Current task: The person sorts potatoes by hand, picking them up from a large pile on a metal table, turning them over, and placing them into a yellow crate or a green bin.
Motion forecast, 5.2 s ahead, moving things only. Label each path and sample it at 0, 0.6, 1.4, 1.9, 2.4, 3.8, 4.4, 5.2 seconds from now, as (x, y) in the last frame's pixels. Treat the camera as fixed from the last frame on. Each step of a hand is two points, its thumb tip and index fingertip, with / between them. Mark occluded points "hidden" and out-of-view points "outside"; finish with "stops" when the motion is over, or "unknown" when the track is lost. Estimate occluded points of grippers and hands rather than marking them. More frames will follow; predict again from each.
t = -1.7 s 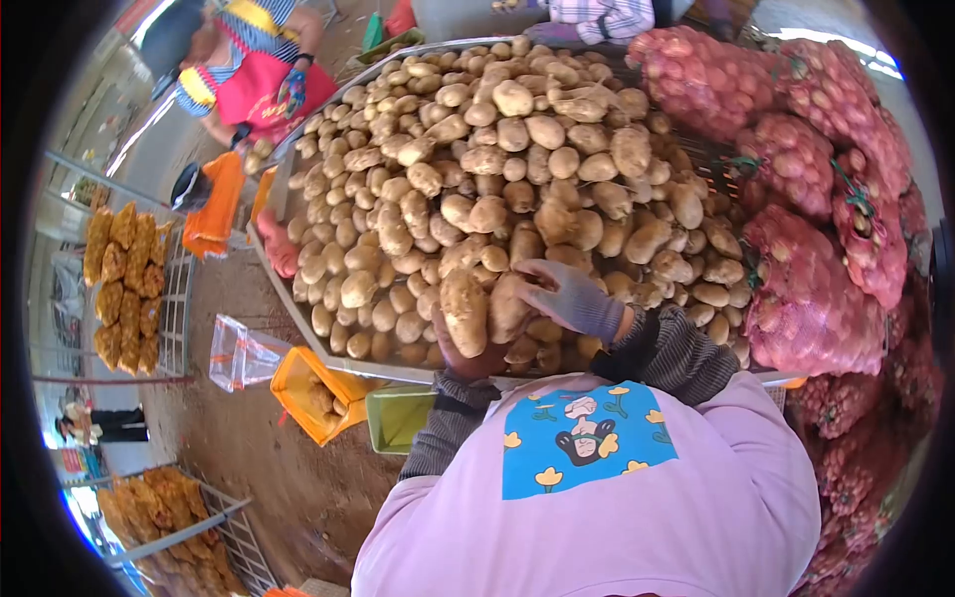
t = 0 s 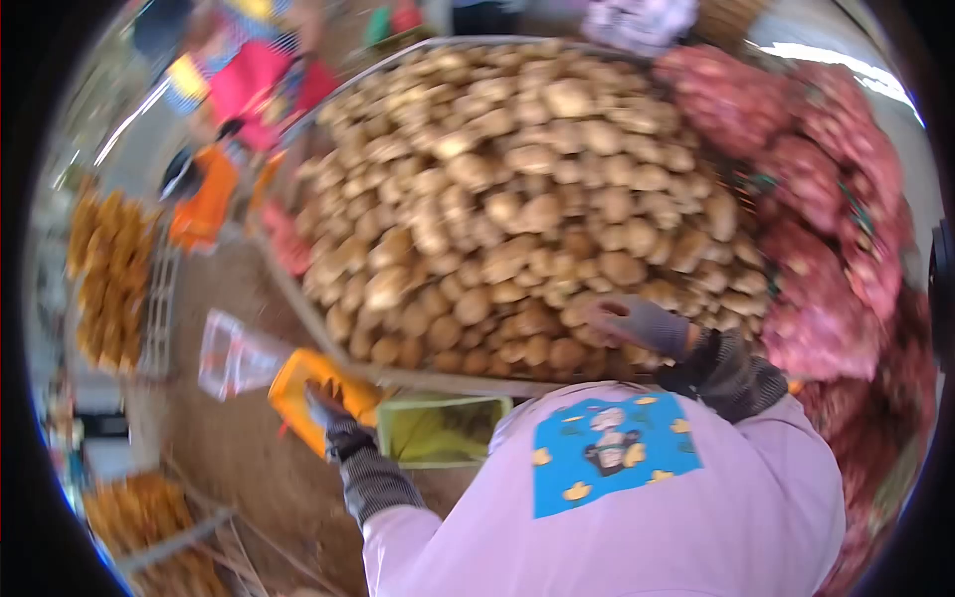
large oblong potato: hidden (724, 214) (633, 287) (608, 287) (649, 331) (596, 322) (334, 442) hidden
left hand: (313, 386)/(316, 375) (652, 268)/(644, 247) (611, 257)/(641, 261) (584, 264)/(611, 268) (665, 321)/(676, 319) (578, 308)/(596, 289) (310, 454)/(321, 431) (460, 236)/(430, 192)
right hand: (601, 313)/(594, 312) (731, 200)/(715, 198) (678, 285)/(684, 251) (660, 309)/(674, 258) (648, 345)/(647, 307) (659, 285)/(662, 253) (589, 366)/(579, 354) (607, 320)/(602, 310)

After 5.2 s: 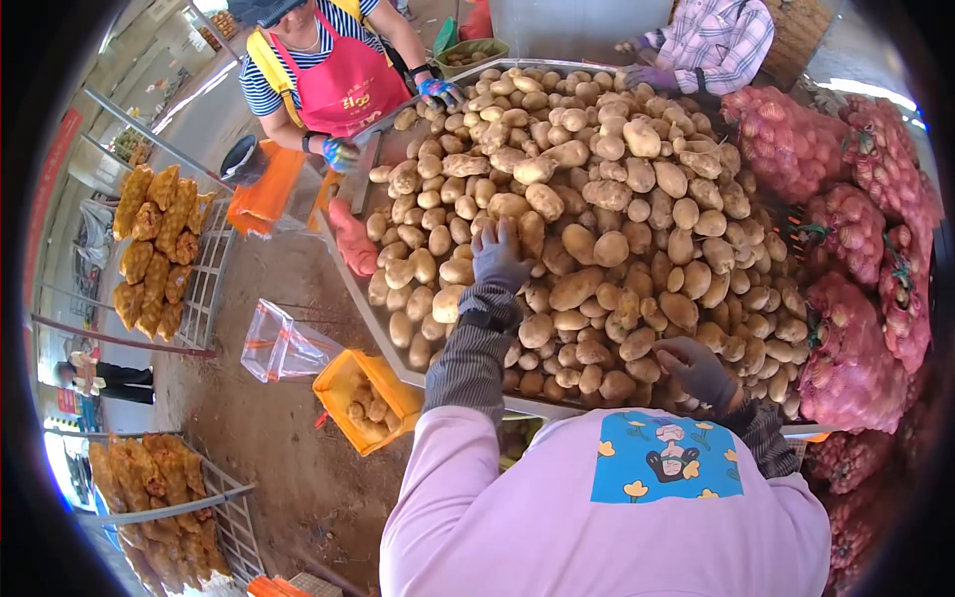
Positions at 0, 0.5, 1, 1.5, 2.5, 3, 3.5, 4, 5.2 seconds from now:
small tan potato: hidden hidden hidden hidden hidden hidden (522, 287) (552, 340) hidden
left hand: (530, 262)/(506, 217) (529, 277)/(486, 258) (517, 299)/(495, 287) (524, 415)/(527, 398) (599, 301)/(584, 273) (527, 321)/(545, 305) (535, 284)/(503, 284) (545, 331)/(558, 318) (514, 391)/(522, 374)
right hand: (662, 358)/(657, 348) (586, 225)/(576, 213) (595, 225)/(587, 215) (615, 329)/(599, 297) (638, 345)/(624, 319) (611, 275)/(607, 263) (618, 301)/(609, 283) (620, 357)/(608, 333) (727, 256)/(731, 235)

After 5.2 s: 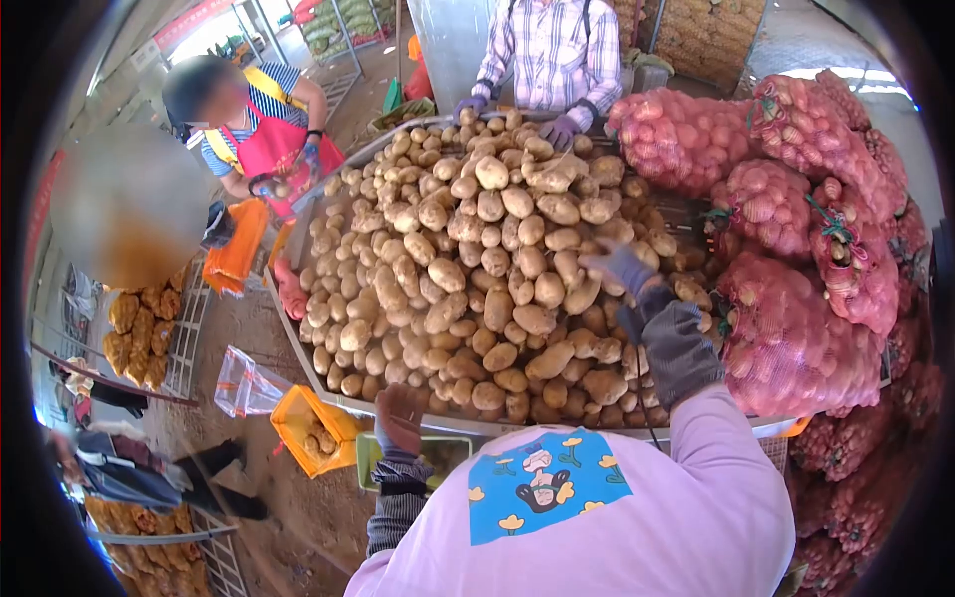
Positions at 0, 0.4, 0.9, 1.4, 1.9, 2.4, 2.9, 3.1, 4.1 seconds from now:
long mottled potato: (391, 291) (391, 291) (391, 291) (391, 291) (391, 291) (391, 291) (396, 290) (391, 294) (291, 451)
small oval potato: hidden (577, 275) (426, 385) (404, 463) hidden hidden hidden hidden hidden
left hand: (377, 394)/(393, 384) (455, 365)/(469, 352) (394, 368)/(423, 353) (393, 465)/(395, 448) (436, 343)/(415, 326) (440, 297)/(437, 297) (400, 289)/(395, 278) (383, 286)/(386, 282) (262, 454)/(275, 440)
right hand: (581, 260)/(595, 240) (572, 278)/(576, 259) (556, 352)/(552, 330) (542, 377)/(537, 360) (520, 361)/(524, 342) (530, 364)/(529, 342) (527, 352)/(530, 340) stops

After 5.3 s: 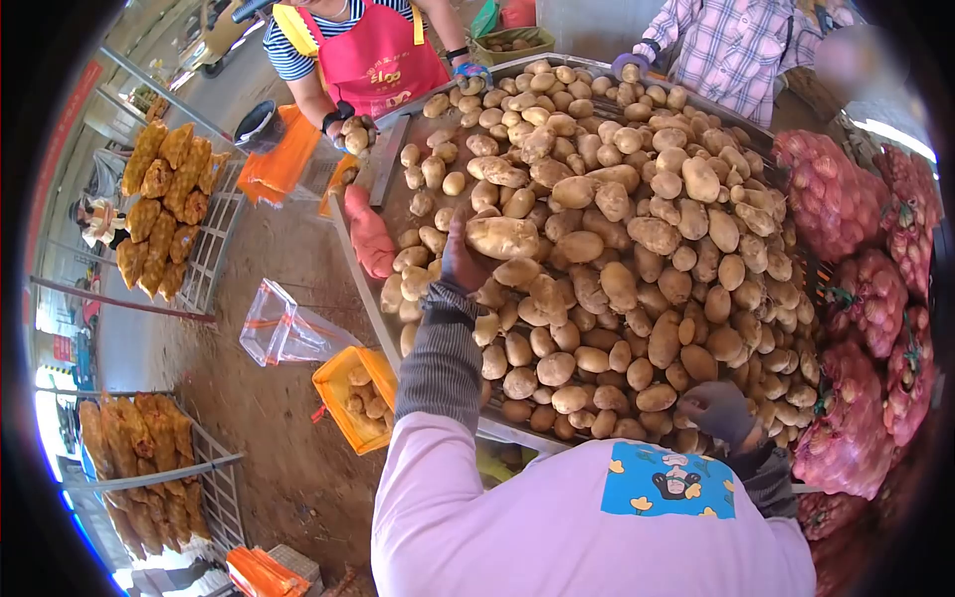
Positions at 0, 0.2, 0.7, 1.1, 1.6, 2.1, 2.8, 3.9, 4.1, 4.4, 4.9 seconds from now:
large long rough potato: (503, 237) (502, 264) (505, 331) (514, 366) (475, 452) (473, 485) (482, 505) (379, 398) hidden hidden hidden
plump pale potato: hidden hidden hidden hidden hidden hidden hidden hidden hidden (533, 304) (504, 251)
left hand: (450, 214)/(498, 212) (450, 255)/(499, 245) (474, 338)/(494, 314) (479, 364)/(502, 341) (443, 447)/(467, 428) (450, 484)/(462, 470) (456, 497)/(471, 486) (370, 401)/(367, 395) (384, 396)/(388, 389) (382, 362)/(375, 347) (452, 373)/(438, 341)
right hand: (688, 400)/(693, 399) (649, 314)/(647, 294) (555, 223)/(558, 190) (536, 228)/(537, 215) (533, 235)/(525, 219) (539, 237)/(523, 225) (509, 268)/(492, 237) (458, 500)/(457, 479) (457, 493)/(455, 472) (520, 328)/(541, 303) (500, 257)/(506, 254)

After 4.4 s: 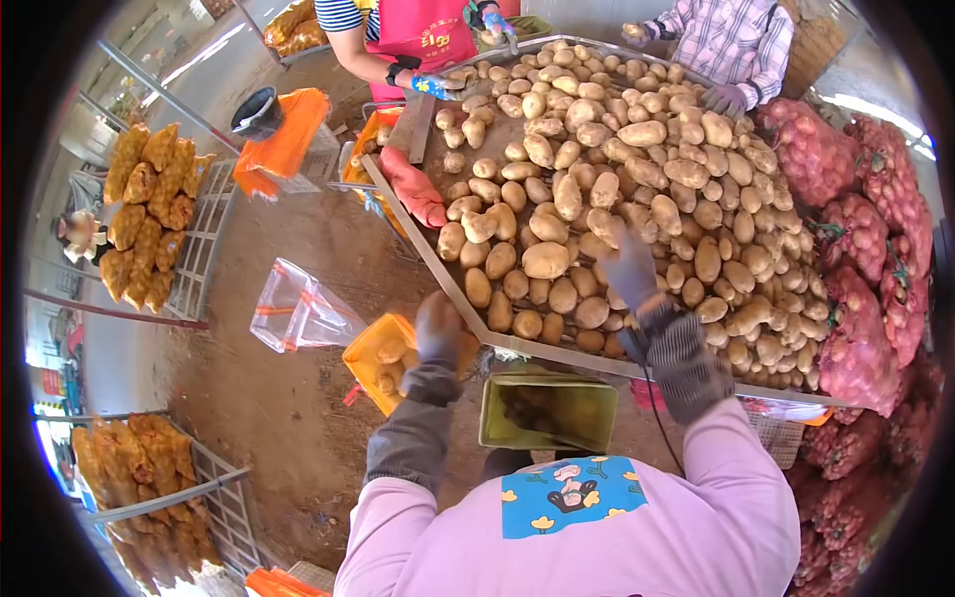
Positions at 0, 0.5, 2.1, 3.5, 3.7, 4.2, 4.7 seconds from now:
plump pale potato: (606, 228) (575, 184) (531, 399) (418, 380) hidden hidden hidden
left hand: (451, 308)/(440, 294) (529, 308)/(512, 278) (533, 404)/(523, 379) (416, 394)/(410, 378) (434, 345)/(437, 341) (469, 274)/(465, 304) (464, 272)/(457, 302)
right hand: (597, 251)/(612, 228) (576, 187)/(575, 188) (540, 360)/(542, 370) (577, 413)/(582, 407) (619, 334)/(633, 314) (593, 282)/(619, 259) (649, 215)/(674, 196)

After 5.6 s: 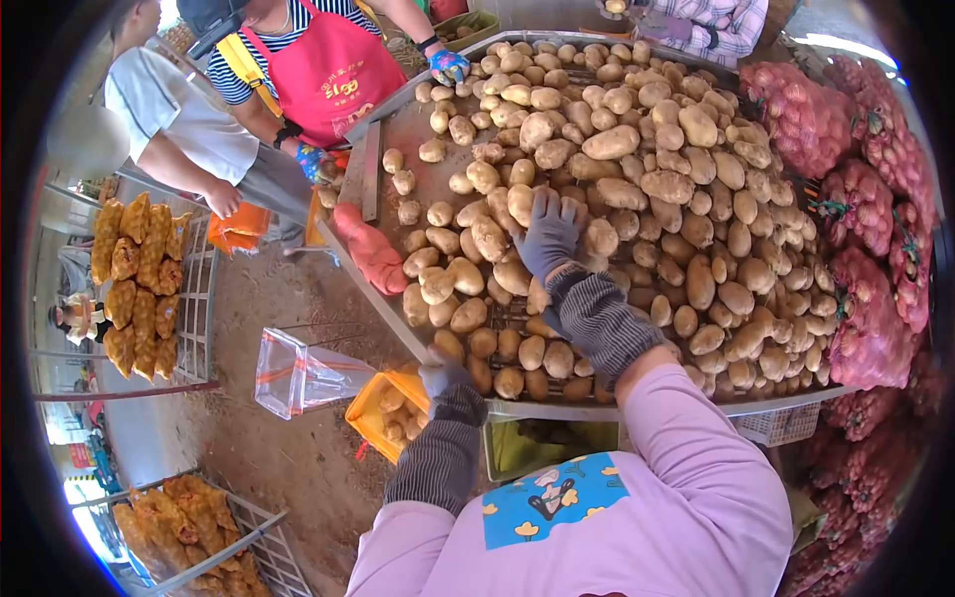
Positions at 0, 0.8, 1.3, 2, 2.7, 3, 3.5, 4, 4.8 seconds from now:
large thick potato: hidden hidden (581, 188) (587, 292) (499, 432) (491, 440) (502, 470) (517, 479) (447, 463)
left hand: (434, 343)/(438, 368) (433, 344)/(435, 367) (433, 343)/(433, 367) (433, 344)/(433, 366) (487, 419)/(500, 397) (502, 451)/(489, 413) (516, 489)/(502, 456) (520, 500)/(519, 471) (445, 465)/(451, 453)
right hand: (512, 224)/(542, 186) (594, 163)/(595, 129) (588, 187)/(594, 158) (595, 250)/(564, 270) (503, 438)/(494, 423) (487, 446)/(489, 419) (501, 450)/(513, 447) (529, 446)/(528, 461) (544, 463)/(553, 449)

